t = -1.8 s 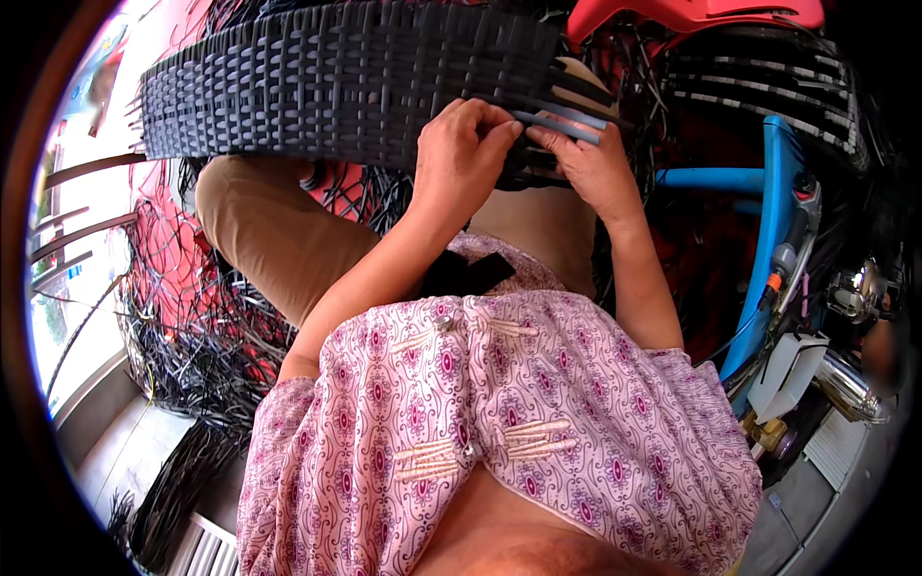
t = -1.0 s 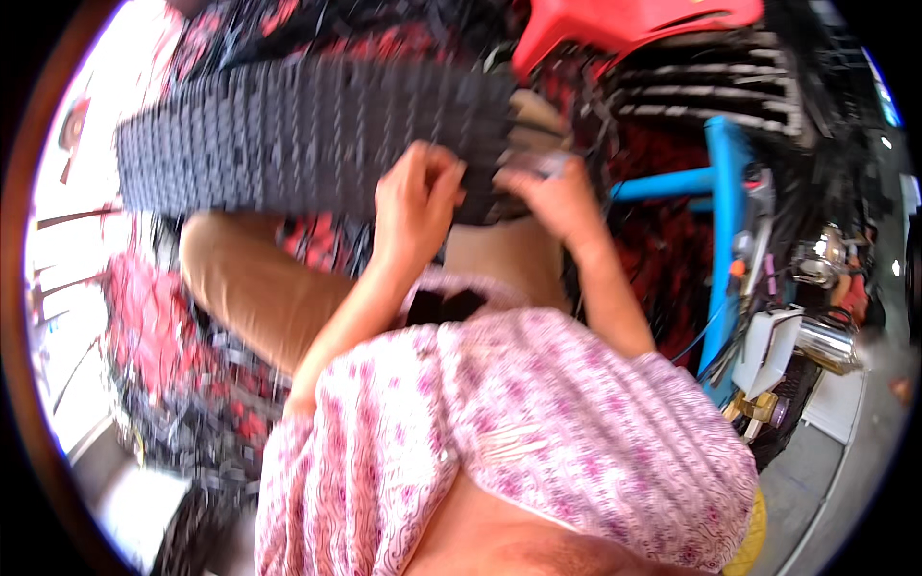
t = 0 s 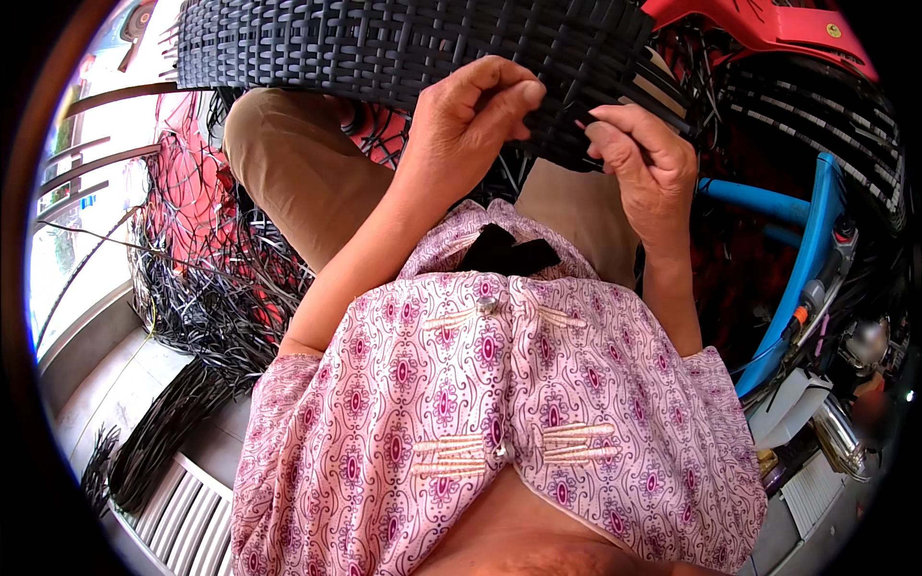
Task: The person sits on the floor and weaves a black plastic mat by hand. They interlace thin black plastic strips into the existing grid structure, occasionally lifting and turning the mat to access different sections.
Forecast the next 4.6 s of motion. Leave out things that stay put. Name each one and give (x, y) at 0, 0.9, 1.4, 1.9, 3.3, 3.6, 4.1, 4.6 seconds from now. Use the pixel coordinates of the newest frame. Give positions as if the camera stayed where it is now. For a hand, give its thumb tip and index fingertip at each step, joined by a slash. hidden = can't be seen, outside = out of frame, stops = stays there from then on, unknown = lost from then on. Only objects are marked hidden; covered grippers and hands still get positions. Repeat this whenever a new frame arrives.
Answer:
thin black plastic strip: (565, 112) (574, 86) (562, 87) (565, 98) (562, 86) (564, 85) (554, 88) (550, 88)
left hand: (534, 93)/(534, 96) (544, 79)/(525, 73) (542, 83)/(526, 78) (554, 116)/(544, 86) (561, 131)/(538, 86) (561, 132)/(546, 88) (552, 113)/(546, 85) (547, 122)/(535, 86)
right hand: (593, 129)/(592, 116) (588, 98)/(593, 83) (584, 102)/(587, 90) (582, 103)/(585, 96) (580, 98)/(580, 90) (583, 94)/(582, 87) (576, 94)/(576, 88) (565, 92)/(568, 88)

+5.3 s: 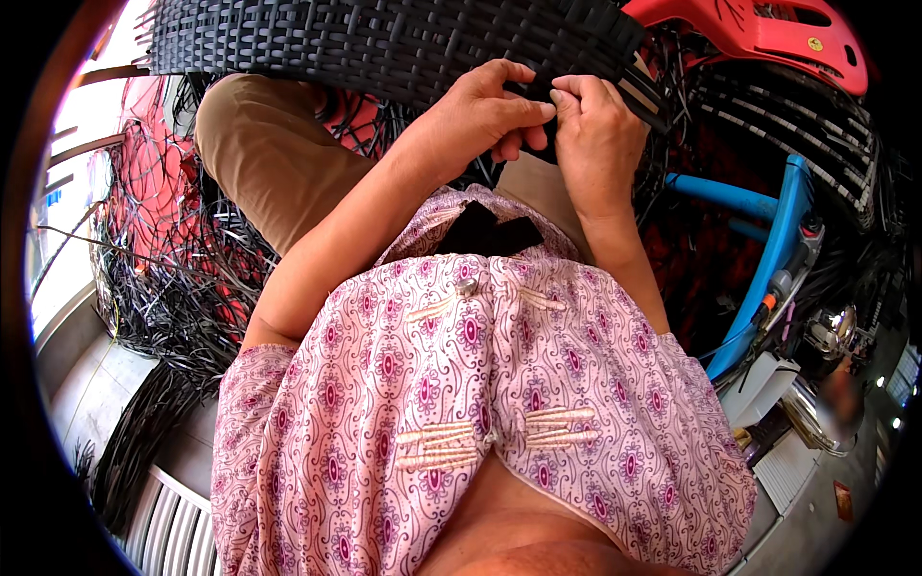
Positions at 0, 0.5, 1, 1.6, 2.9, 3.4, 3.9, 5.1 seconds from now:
black woven plastic mat: (411, 40) (410, 41) (401, 36) (410, 51) (406, 46) (401, 31) (401, 24) (385, 21)
thin black plastic strip: (547, 89) (535, 87) (511, 75) (450, 37) (505, 64) (496, 58) (484, 63) (478, 53)
left hand: (553, 107)/(536, 81) (533, 93)/(527, 80) (495, 73)/(487, 66) (372, 25)/(381, 21) (480, 52)/(459, 56) (470, 56)/(457, 50) (472, 58)/(461, 55) (468, 56)/(464, 57)
right hand: (559, 90)/(563, 86) (550, 87)/(555, 75) (526, 95)/(531, 70) (521, 71)/(533, 45) (512, 74)/(514, 63) (501, 73)/(514, 61) (494, 66)/(497, 59) (481, 69)/(492, 46)

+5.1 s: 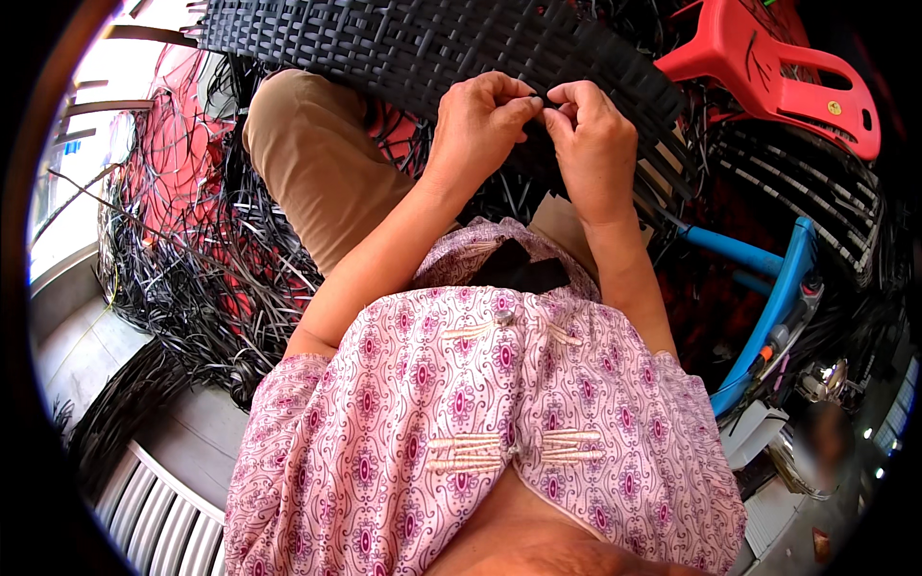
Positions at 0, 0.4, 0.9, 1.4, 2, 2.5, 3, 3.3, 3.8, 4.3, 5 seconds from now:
black woven plastic mat: (461, 50) (459, 64) (466, 51) (466, 45) (460, 44) (450, 42) (460, 42) (460, 56) (444, 71) (465, 51) (451, 36)
thin black plastic strip: (545, 101) (474, 67) (542, 104) (527, 97) (500, 80) (500, 80) (505, 90) (491, 83) (452, 40) (477, 62) (454, 59)
left hand: (534, 101)/(529, 101) (417, 48)/(416, 52) (473, 71)/(470, 60) (499, 78)/(483, 75) (490, 72)/(485, 70) (486, 77)/(483, 67) (480, 71)/(478, 72) (431, 49)/(427, 50) (395, 19)/(400, 16) (455, 56)/(440, 50) (441, 53)/(436, 51)
right hand: (545, 116)/(560, 97) (526, 92)/(539, 59) (561, 78)/(553, 75) (540, 91)/(536, 95) (514, 83)/(525, 88) (507, 80)/(520, 82) (497, 101)/(512, 77) (492, 100)/(503, 60) (469, 30)/(462, 33) (484, 56)/(488, 65) (466, 57)/(481, 68)

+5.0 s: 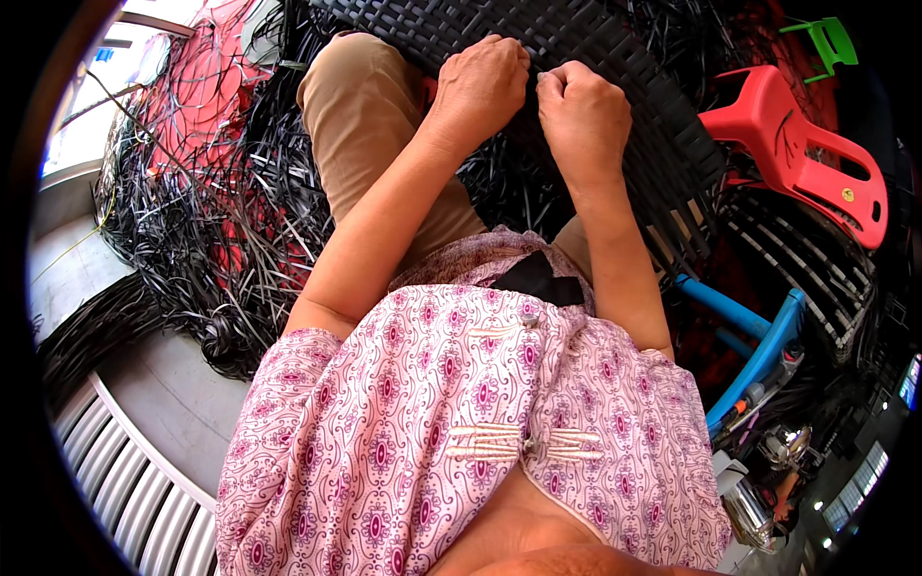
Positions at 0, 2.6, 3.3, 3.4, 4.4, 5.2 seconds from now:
black woven plastic mat: (540, 50) (529, 35) (530, 46) (530, 46) (537, 50) (531, 41)
thin black plastic strip: (534, 72) (537, 69) (537, 81) (538, 81) (551, 85) (540, 76)
left hand: (524, 62)/(517, 59) (526, 65)/(519, 59) (499, 52)/(499, 47) (503, 55)/(504, 49) (515, 71)/(518, 53) (510, 60)/(502, 46)
right hand: (549, 75)/(557, 88) (543, 76)/(556, 72) (531, 102)/(552, 69) (533, 101)/(553, 71) (564, 108)/(560, 81) (538, 94)/(553, 68)

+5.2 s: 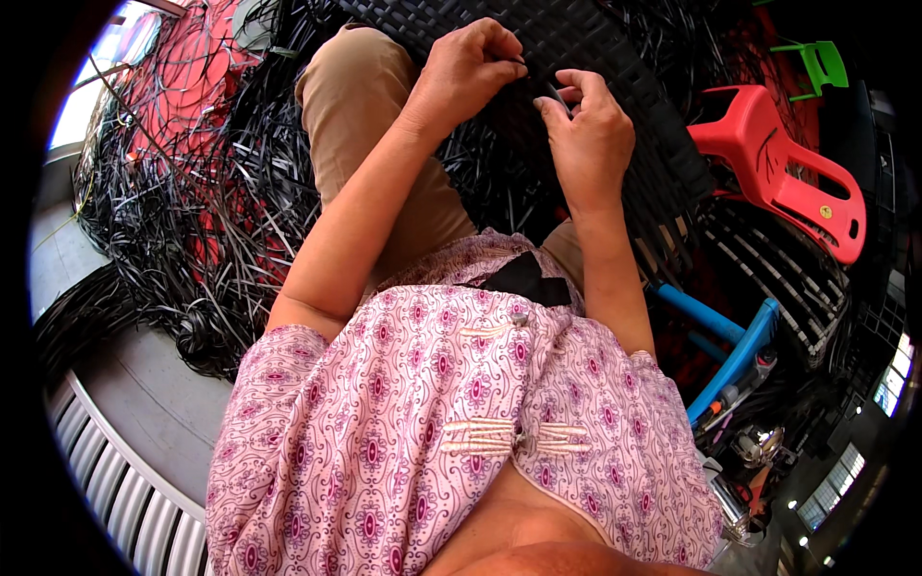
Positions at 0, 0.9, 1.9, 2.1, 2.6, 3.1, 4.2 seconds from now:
black woven plastic mat: (545, 52) (551, 82) (549, 111) (565, 95) (642, 124) (656, 139) (648, 131)
thin black plastic strip: (547, 86) (541, 83) (515, 65) (543, 62) (653, 136) (640, 95) (683, 202)
left hand: (519, 67)/(512, 52) (492, 39)/(483, 23) (467, 10)/outside (502, 18)/(494, 6) (631, 96)/(625, 79) (592, 10)/outside (660, 153)/(641, 137)
right hand: (544, 104)/(563, 80) (567, 136)/(592, 109) (657, 197)/(659, 182) (688, 200)/(691, 183) (752, 250)/(748, 239) (737, 268)/(735, 276) (693, 205)/(683, 205)

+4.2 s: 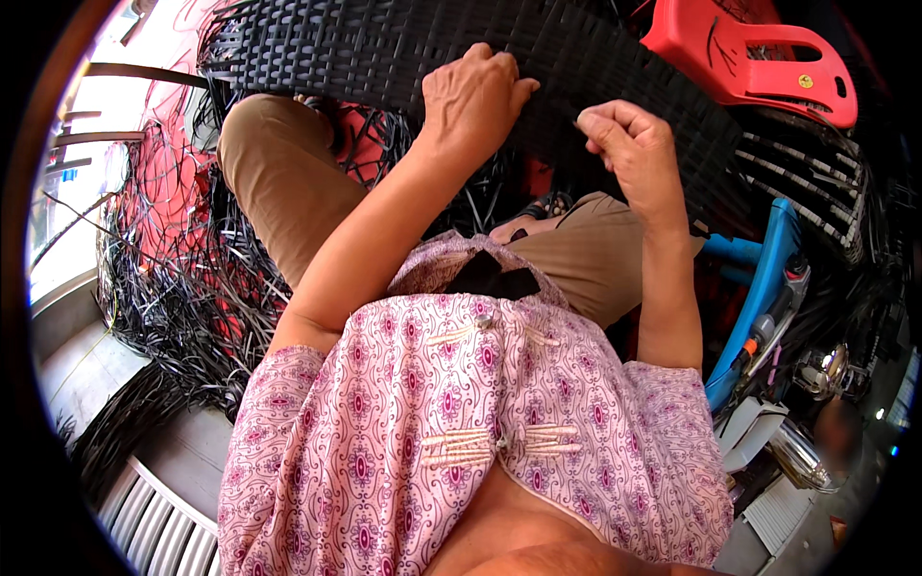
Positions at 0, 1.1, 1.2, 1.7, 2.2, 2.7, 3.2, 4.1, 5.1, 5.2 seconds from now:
black woven plastic mat: (497, 69) (489, 63) (488, 63) (487, 55) (480, 54) (474, 54) (462, 78) (484, 62) (473, 54) (467, 53)
thin black plastic strip: (573, 121) (530, 84) (528, 85) (524, 84) (527, 88) (483, 70) (447, 34) (512, 66) (466, 67) (465, 66)
left hand: (531, 84)/(506, 79) (513, 82)/(504, 81) (512, 84)/(504, 80) (512, 86)/(499, 80) (483, 70)/(473, 79) (444, 57)/(442, 64) (429, 15)/(422, 14) (471, 63)/(448, 61) (449, 69)/(442, 60) (447, 71)/(440, 60)
right hand: (585, 118)/(578, 124) (541, 82)/(547, 87) (539, 81)/(546, 87) (536, 78)/(547, 87) (532, 103)/(532, 67) (528, 86)/(504, 57) (469, 38)/(458, 28) (523, 69)/(515, 65) (489, 69)/(485, 65) (490, 68)/(484, 65)

